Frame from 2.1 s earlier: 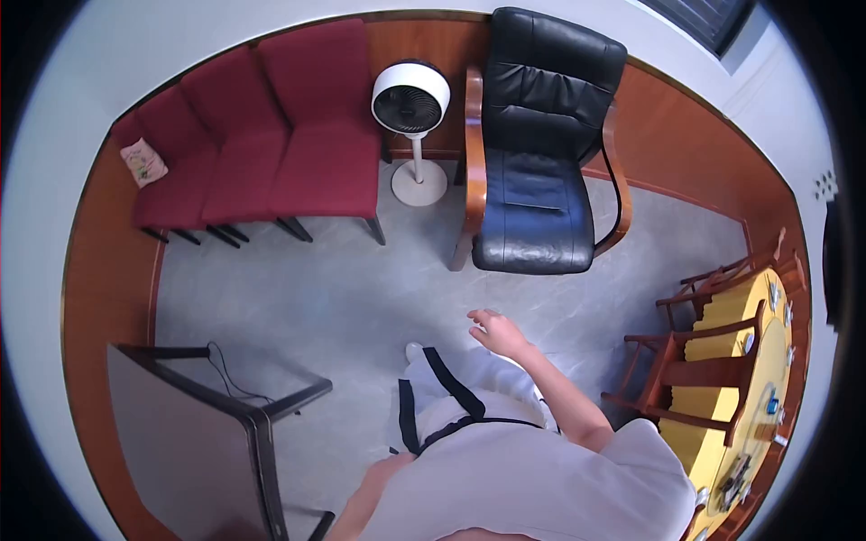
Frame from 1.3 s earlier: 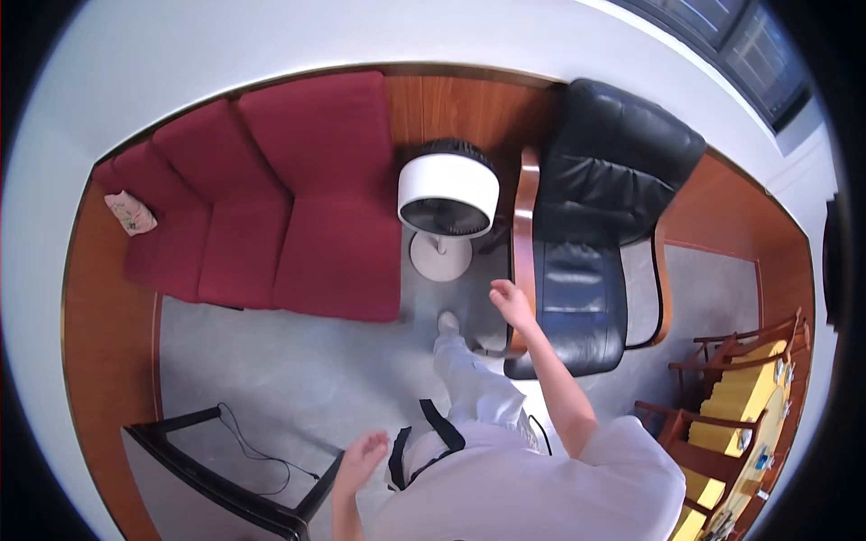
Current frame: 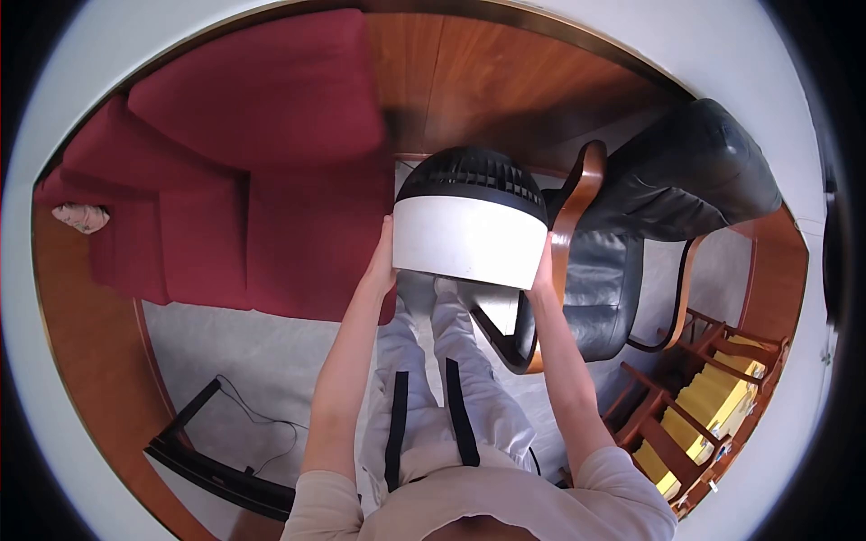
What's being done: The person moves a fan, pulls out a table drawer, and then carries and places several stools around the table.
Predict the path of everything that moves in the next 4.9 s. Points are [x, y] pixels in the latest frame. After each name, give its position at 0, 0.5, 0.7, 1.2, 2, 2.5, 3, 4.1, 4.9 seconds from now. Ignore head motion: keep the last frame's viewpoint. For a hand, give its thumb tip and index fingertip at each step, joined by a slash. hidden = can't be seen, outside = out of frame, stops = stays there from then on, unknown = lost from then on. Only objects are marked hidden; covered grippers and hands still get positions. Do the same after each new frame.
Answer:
white and black pedestal fan: [471, 222] [467, 241] [465, 242] [448, 285] stops
long black table drawer: hidden hidden hidden [242, 475] [242, 475] [242, 475] [242, 475] [242, 475] [226, 458]
left hand: [385, 215]/[411, 215] [395, 257]/[395, 242] [401, 338]/[404, 315] [320, 474]/[323, 464] [259, 479]/[262, 471] [247, 489]/[256, 479] [237, 489]/[252, 477] [236, 488]/[244, 476] [232, 480]/[237, 471]
right hand: [551, 232]/[521, 224] [549, 240]/[525, 229] [543, 266]/[522, 260] [392, 388]/[399, 381] [234, 369]/[238, 365] [200, 365]/[205, 361] [212, 406]/[218, 401] [178, 419]/[182, 414] [176, 453]/[177, 449]

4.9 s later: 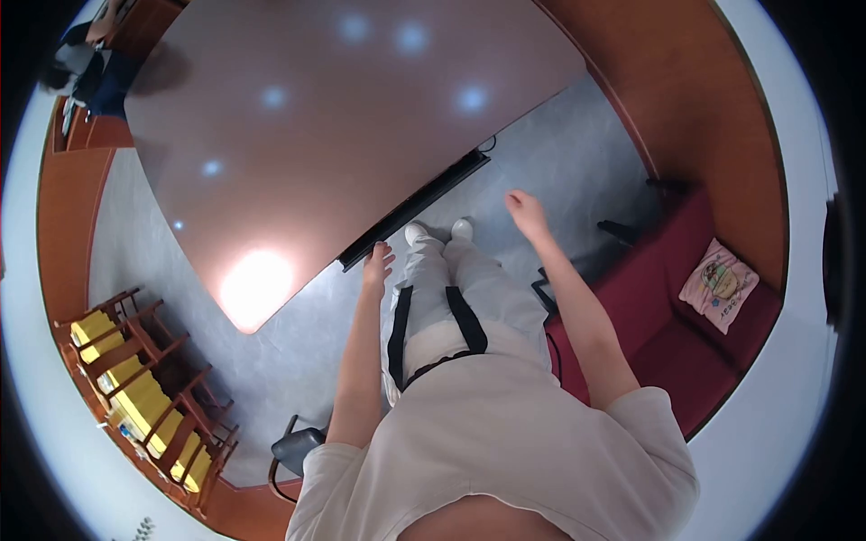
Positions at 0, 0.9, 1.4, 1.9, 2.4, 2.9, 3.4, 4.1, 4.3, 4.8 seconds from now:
long black table drawer: [414, 208] [417, 207] [414, 206] [413, 208] [417, 218] [418, 231] [431, 240] [417, 211] stops
left hand: [382, 244]/[386, 245] [377, 253]/[358, 233] [374, 255]/[362, 239] [362, 259]/[361, 256] [365, 277]/[361, 274] [345, 296]/[324, 291] [354, 296]/[355, 284] [350, 266]/[347, 262] [350, 266]/[346, 264] [353, 261]/[360, 258]
right hand: [509, 198]/[508, 196] [464, 181]/[456, 162] [460, 187]/[452, 163] [470, 181]/[461, 171] [473, 181]/[465, 174] [487, 201]/[485, 198] [494, 208]/[487, 204] [470, 181]/[462, 176] [467, 182]/[459, 176] [478, 190]/[476, 169]

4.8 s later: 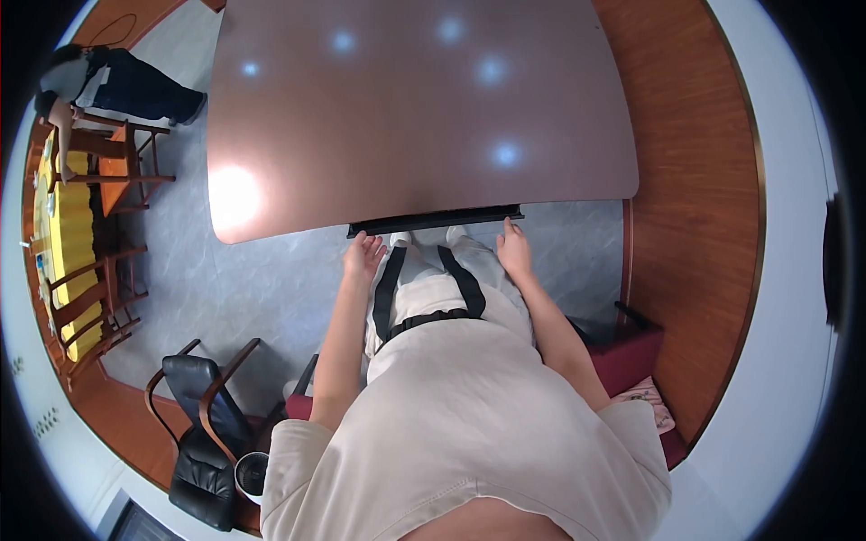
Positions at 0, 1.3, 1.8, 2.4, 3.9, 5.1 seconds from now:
long black table drawer: [436, 219] hidden [475, 189] [475, 189] hidden hidden
left hand: [362, 233]/[367, 234] [377, 226]/[382, 221] [482, 251]/[481, 248] [598, 231]/[593, 230] [590, 73]/[585, 78] [595, 90]/[588, 95]
right hand: [501, 236]/[508, 218] [536, 429]/[539, 423] [616, 436]/[613, 430] [678, 385]/[672, 383] [759, 109]/[752, 115] [603, 24]/[590, 20]

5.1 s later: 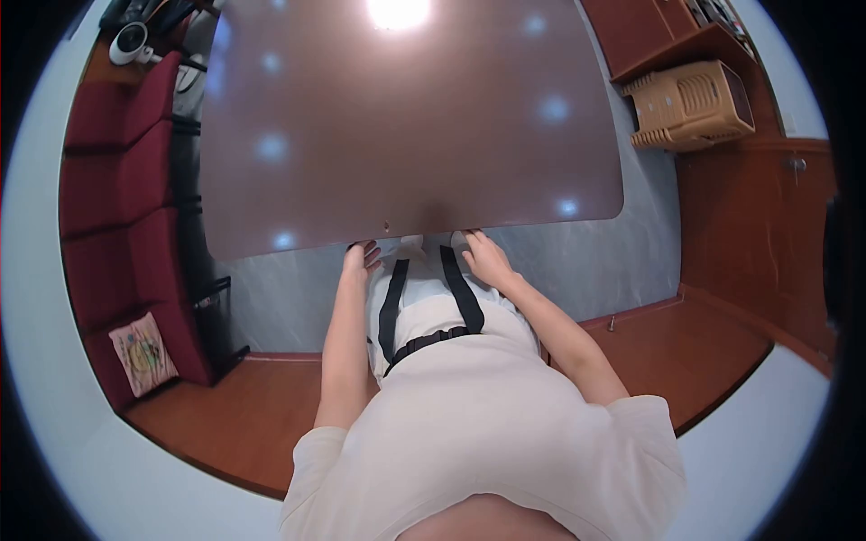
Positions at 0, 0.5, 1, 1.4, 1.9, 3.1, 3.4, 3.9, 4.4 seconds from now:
long black table drawer: hidden [409, 223] [414, 228] [417, 228] [415, 230] [414, 242] [414, 238] [421, 236] hidden
left hand: [367, 237]/[370, 237] [367, 222]/[370, 228] [389, 236]/[394, 239] [373, 251]/[366, 227] [364, 247]/[360, 233] [361, 260]/[358, 251] [367, 251]/[363, 243] [345, 242]/[360, 239] [370, 254]/[380, 251]
right hand: [469, 253]/[467, 230] [458, 247]/[454, 220] [471, 256]/[470, 233] [484, 239]/[487, 210] [487, 241]/[489, 218] [493, 246]/[491, 235] [489, 240]/[491, 233] [487, 246]/[496, 230] [486, 273]/[489, 263]

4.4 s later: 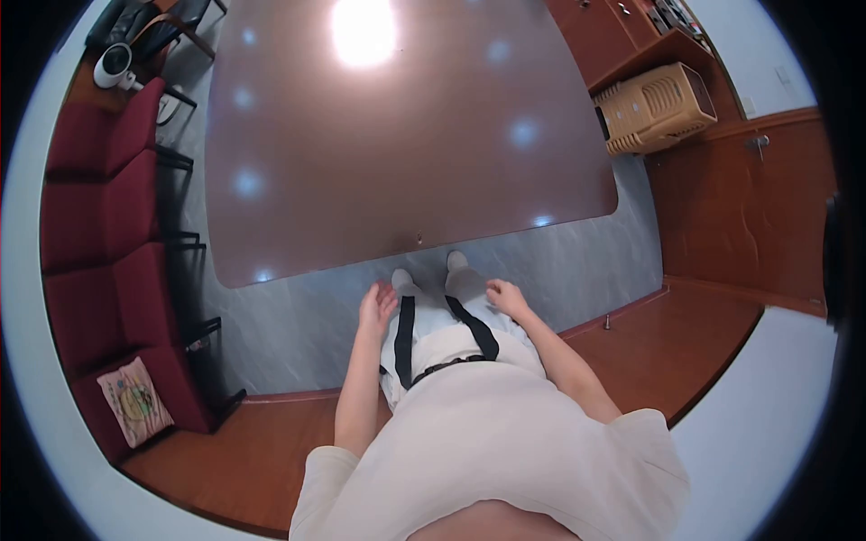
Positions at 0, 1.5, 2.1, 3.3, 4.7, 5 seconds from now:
long black table drawer: hidden hidden [510, 103] [510, 103] hidden [521, 86]
left hand: [373, 284]/[381, 280] [600, 276]/[595, 269] [678, 255]/[665, 270] [701, 179]/[693, 183] [549, 81]/[543, 89] [539, 86]/[536, 94]
right hand: [489, 291]/[490, 282] [598, 331]/[595, 328] [657, 256]/[653, 255] [645, 125]/[640, 125] [547, 38]/[531, 37] [548, 35]/[532, 30]

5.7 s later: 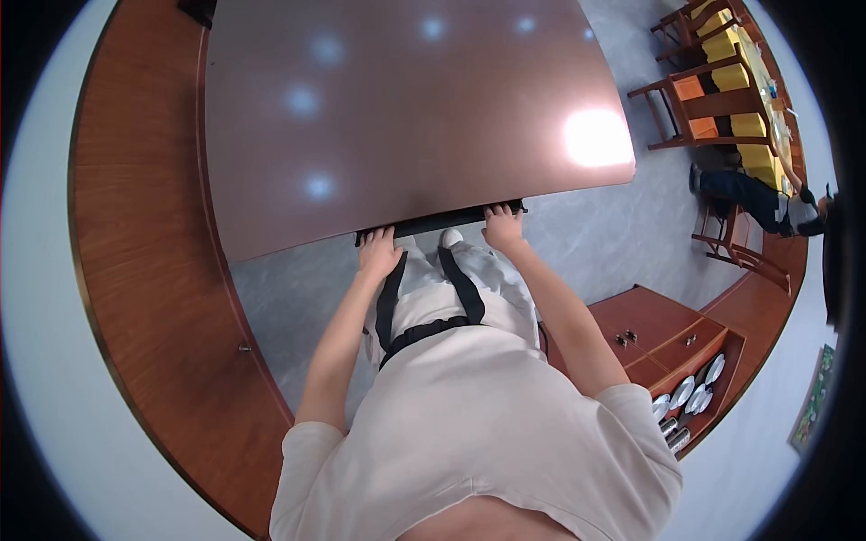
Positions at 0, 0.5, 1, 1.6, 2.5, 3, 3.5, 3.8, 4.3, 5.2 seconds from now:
long black table drawer: [440, 220] [442, 224] [439, 246] [444, 228] [421, 220] hidden hidden hidden hidden hidden
left hand: [399, 245]/[391, 227] [386, 249]/[385, 241] [381, 275]/[381, 273] [385, 250]/[389, 241] [373, 238]/[376, 235] [375, 248]/[378, 243] [535, 247]/[532, 243] [612, 242]/[608, 239] [660, 178]/[656, 180] [626, 122]/[612, 118]
right hand: [485, 230]/[488, 206] [505, 227]/[504, 216] [516, 239]/[517, 236] [514, 229]/[512, 222] [470, 219]/[473, 214] [471, 266]/[471, 260] [576, 280]/[575, 273] [625, 286]/[621, 281] [660, 230]/[653, 228] [659, 110]/[651, 111]

